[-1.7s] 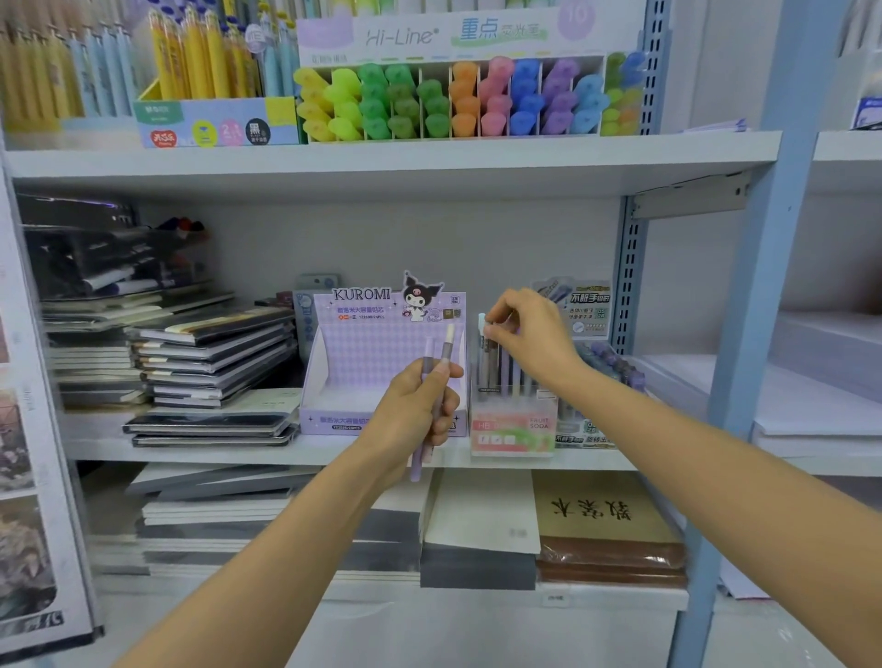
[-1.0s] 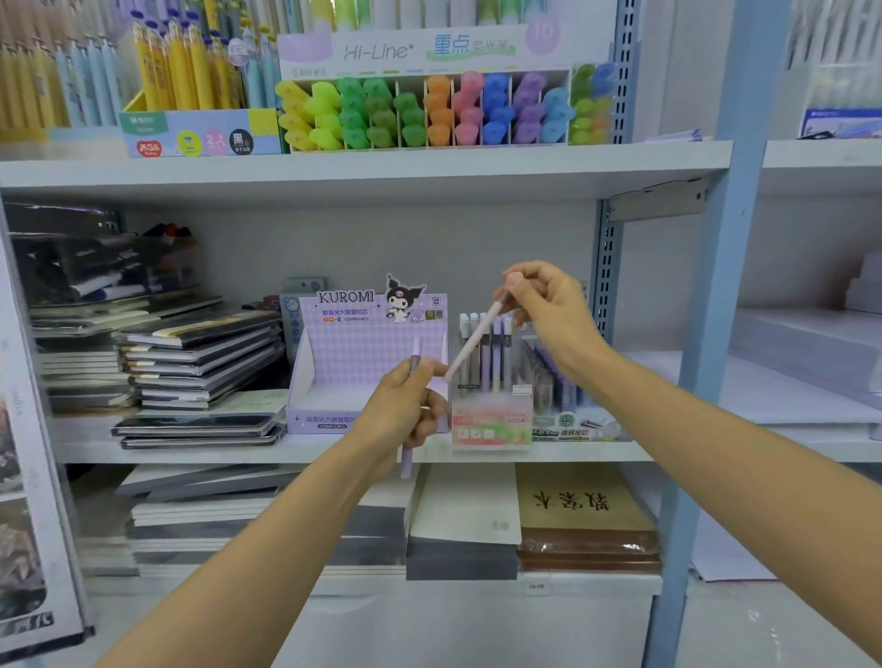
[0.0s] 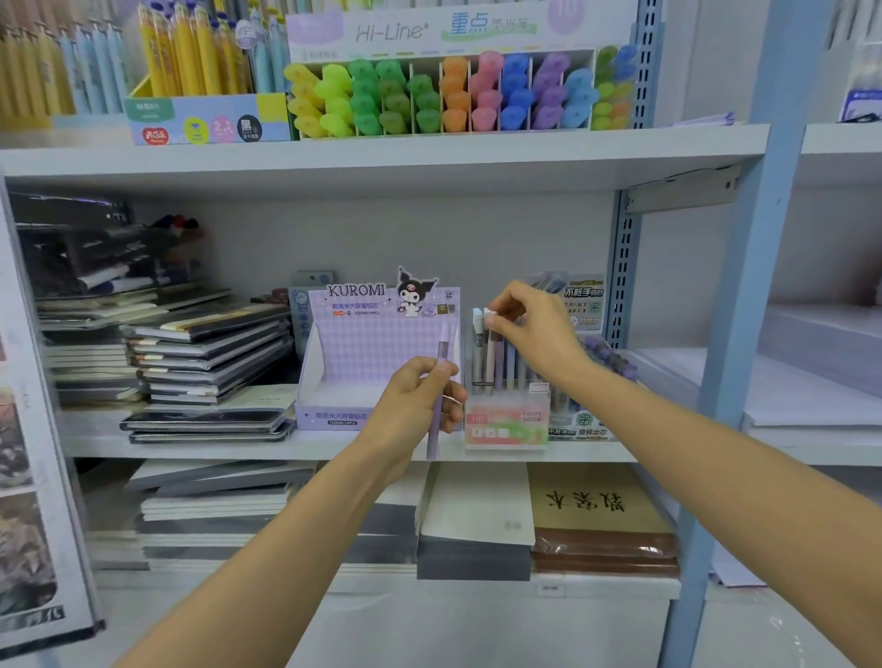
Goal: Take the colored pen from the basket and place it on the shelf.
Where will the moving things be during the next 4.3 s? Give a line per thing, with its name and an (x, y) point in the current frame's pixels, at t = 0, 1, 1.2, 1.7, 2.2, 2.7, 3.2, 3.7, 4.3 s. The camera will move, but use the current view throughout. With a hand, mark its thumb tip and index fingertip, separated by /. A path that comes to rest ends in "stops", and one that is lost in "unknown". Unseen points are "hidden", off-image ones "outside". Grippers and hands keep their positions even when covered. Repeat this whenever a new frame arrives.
purple pen: (438, 390) (521, 338) (511, 346) (500, 354) stops
left hand: (447, 364)/(457, 373) (487, 423)/(490, 366) (485, 426)/(487, 368) (485, 432)/(488, 369) (531, 632)/(545, 609) outside outside outside outside
right hand: (487, 315)/(494, 313) (546, 289)/(537, 295) (524, 309)/(518, 317) (502, 327)/(498, 313) (557, 619)/(557, 626) outside outside outside outside

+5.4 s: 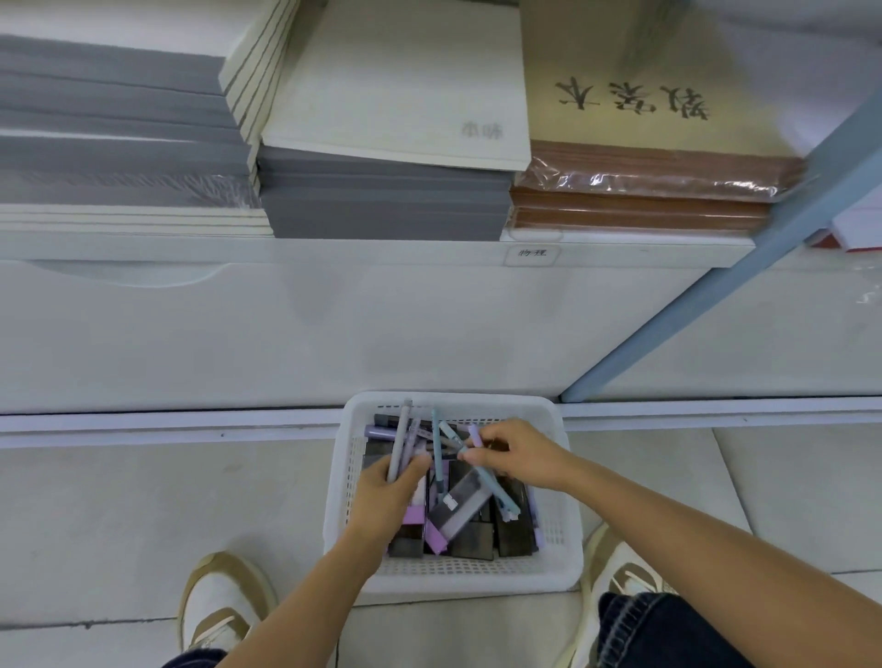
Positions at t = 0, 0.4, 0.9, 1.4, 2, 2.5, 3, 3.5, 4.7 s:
lavender gradient pen: (485, 461) (463, 423) (402, 344) hidden hidden hidden hidden hidden hidden
light blue pen: (478, 471) (385, 504) (287, 448) hidden hidden hidden hidden hidden hidden
dark grey pen: (409, 455) (365, 388) (233, 323) hidden hidden hidden hidden hidden hidden
light grey pen: (398, 448) (359, 384) (216, 317) hidden hidden hidden hidden hidden hidden
left hand: (426, 453)/(424, 475) (383, 380)/(398, 420) (346, 306)/(350, 361) unknown
right hand: (460, 452)/(468, 464) (454, 386)/(454, 408) (485, 321)/(477, 294) unknown

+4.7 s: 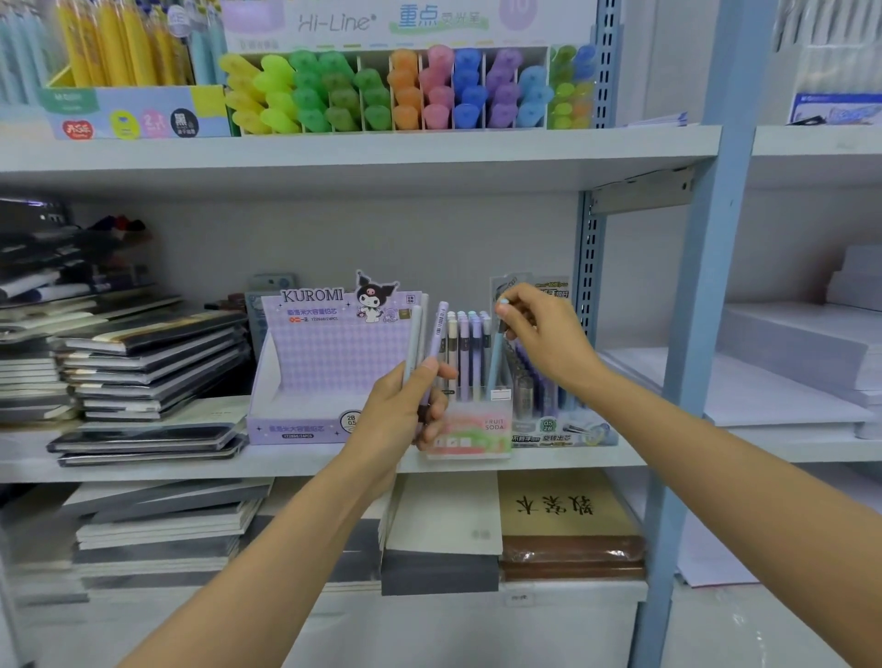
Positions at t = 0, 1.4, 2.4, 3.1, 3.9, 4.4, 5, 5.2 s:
mauve pen: (434, 358) (421, 355) (452, 353) (452, 361) hidden hidden hidden hidden
dark grey pen: (419, 351) (321, 319) (382, 359) (397, 369) (432, 361) (472, 415) (464, 361) (457, 360)
light grey pen: (411, 358) (315, 334) (369, 364) (371, 371) (344, 337) (408, 348) (395, 358) (406, 359)
left hand: (432, 356)/(454, 377) (396, 323)/(395, 319) (387, 365)/(415, 375) (401, 369)/(402, 380) (408, 334)/(405, 328) (463, 361)/(448, 359) (396, 373)/(415, 373) (404, 374)/(423, 374)
right hand: (501, 305)/(498, 311) (459, 380)/(459, 382) (462, 310)/(460, 315) (449, 308)/(446, 311) (480, 394)/(476, 386) (459, 327)/(447, 330) (482, 312)/(478, 320) (466, 314)/(465, 313)

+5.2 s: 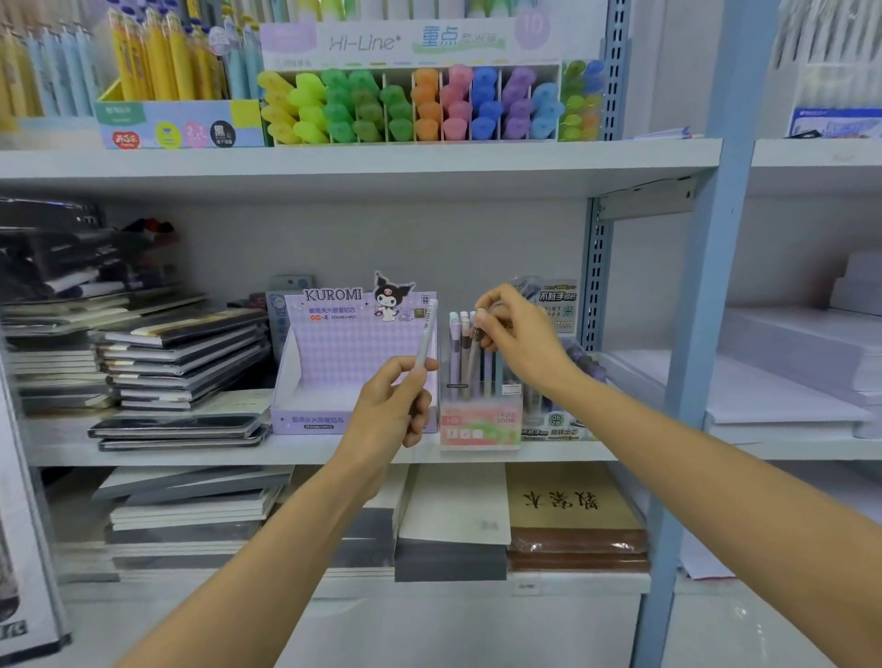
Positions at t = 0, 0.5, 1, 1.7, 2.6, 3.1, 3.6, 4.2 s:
light grey pen: (423, 354) (437, 360) (450, 329) (492, 326) (477, 358) (477, 366) hidden hidden
left hand: (421, 367)/(439, 368) (438, 375)/(438, 381) (436, 353)/(437, 343) (474, 362)/(473, 342) (462, 442)/(462, 373) (435, 576)/(443, 530) outside outside
right hand: (479, 313)/(478, 313) (483, 299)/(476, 293) (521, 323)/(517, 315) (507, 289)/(499, 288) (483, 336)/(477, 324) (469, 539)/(459, 543) outside outside

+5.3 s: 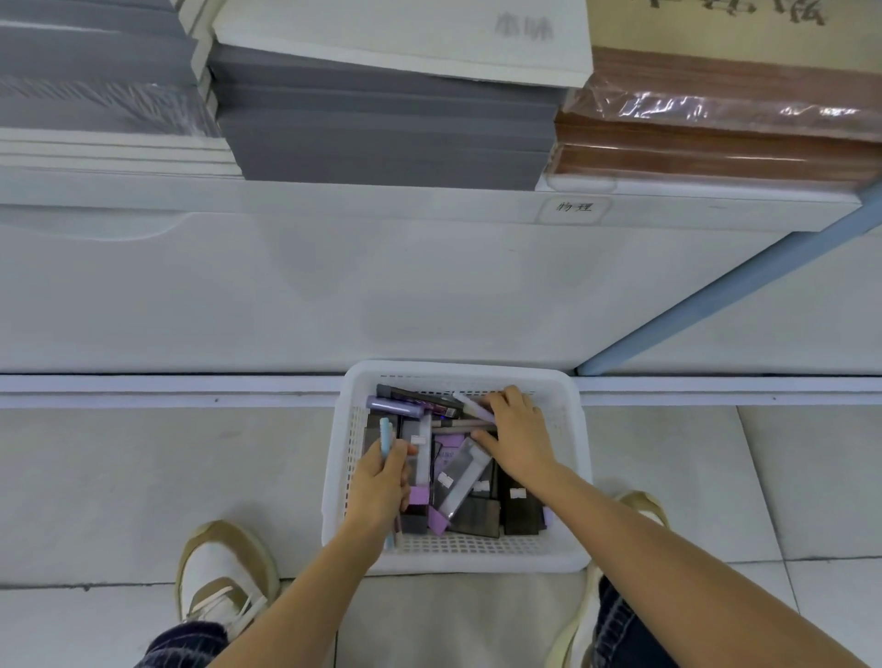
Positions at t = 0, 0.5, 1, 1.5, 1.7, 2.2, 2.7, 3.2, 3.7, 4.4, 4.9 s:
lavender and blue gradient pen: (477, 409) (485, 419) (493, 451) (477, 473) (466, 491) (464, 513) (616, 394) (700, 392) hidden hidden hidden
teal and green gradient pen: hidden hidden (459, 431) (421, 453) (412, 466) (361, 465) (251, 347) (162, 420) hidden hidden hidden
bunch of pastel pens: (387, 475) (393, 479) (418, 457) (367, 442) (353, 452) (320, 451) (145, 366) hidden hidden hidden hidden
left hand: (401, 440)/(416, 454) (408, 441)/(422, 454) (449, 404)/(451, 430) (353, 389)/(383, 399) (339, 387)/(369, 391) (314, 387)/(354, 400) (60, 217)/(180, 250) unknown
right hand: (470, 426)/(480, 397) (475, 434)/(492, 437) (455, 442)/(465, 468) (420, 457)/(403, 482) (402, 469)/(396, 502) (381, 488)/(349, 512) (521, 311)/(478, 403) (506, 460)/(504, 405) unknown

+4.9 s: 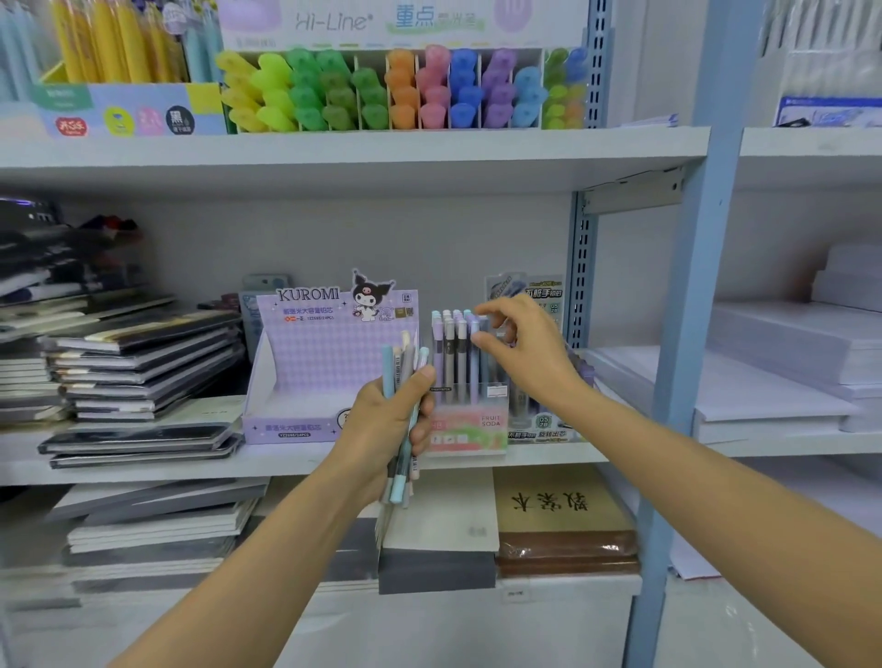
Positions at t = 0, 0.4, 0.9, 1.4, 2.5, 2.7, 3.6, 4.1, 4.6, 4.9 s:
teal and green gradient pen: (411, 424) (434, 431) (441, 358) (485, 444) (496, 347) (494, 353) hidden hidden hidden hidden
beige pink pen: hidden hidden hidden hidden (417, 393) (419, 392) (443, 387) (480, 316) (451, 353) (444, 356)
bunch of pastel pens: (394, 413) (417, 420) (354, 412) (414, 421) (404, 421) (405, 425) (409, 424) (364, 417) (383, 425) (389, 427)
left hand: (434, 364)/(427, 400) (460, 364)/(462, 401) (403, 349)/(403, 360) (471, 379)/(465, 382) (432, 380)/(447, 377) (435, 382)/(448, 382) (437, 362)/(457, 382) (373, 353)/(401, 371) (395, 368)/(413, 378) (408, 368)/(418, 379)
right hand: (475, 331)/(474, 313) (456, 335)/(451, 358) (510, 372)/(499, 368) (477, 347)/(461, 339) (500, 305)/(498, 308) (495, 312)/(493, 314) (461, 324)/(447, 331) (519, 264)/(507, 268) (460, 309)/(450, 320) (448, 318)/(439, 326)

